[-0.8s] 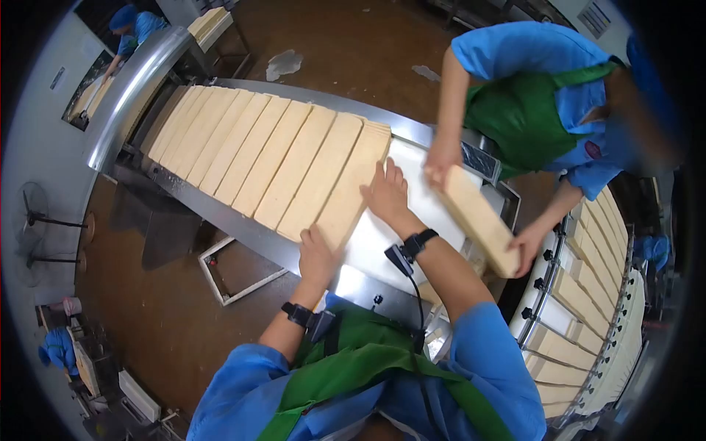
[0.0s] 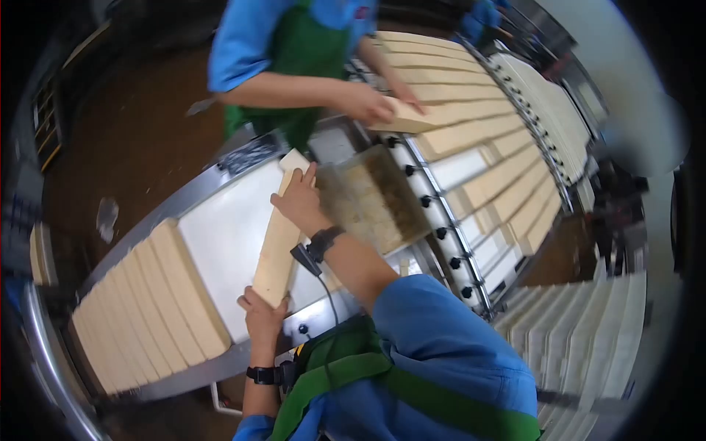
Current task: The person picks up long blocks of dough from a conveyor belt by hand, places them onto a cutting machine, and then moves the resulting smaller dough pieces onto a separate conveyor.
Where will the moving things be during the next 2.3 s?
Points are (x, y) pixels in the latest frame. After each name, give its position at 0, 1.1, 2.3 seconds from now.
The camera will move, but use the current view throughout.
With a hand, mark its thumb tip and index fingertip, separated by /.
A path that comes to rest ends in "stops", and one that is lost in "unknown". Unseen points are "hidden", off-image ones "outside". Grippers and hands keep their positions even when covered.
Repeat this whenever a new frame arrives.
long pale dough block: (280, 236) (481, 164) (492, 185)
left hand: (284, 303)/(253, 289) (441, 186)/(439, 160) (308, 297)/(304, 296)
right hand: (275, 200)/(300, 175) (483, 147)/(483, 154) (425, 214)/(429, 189)

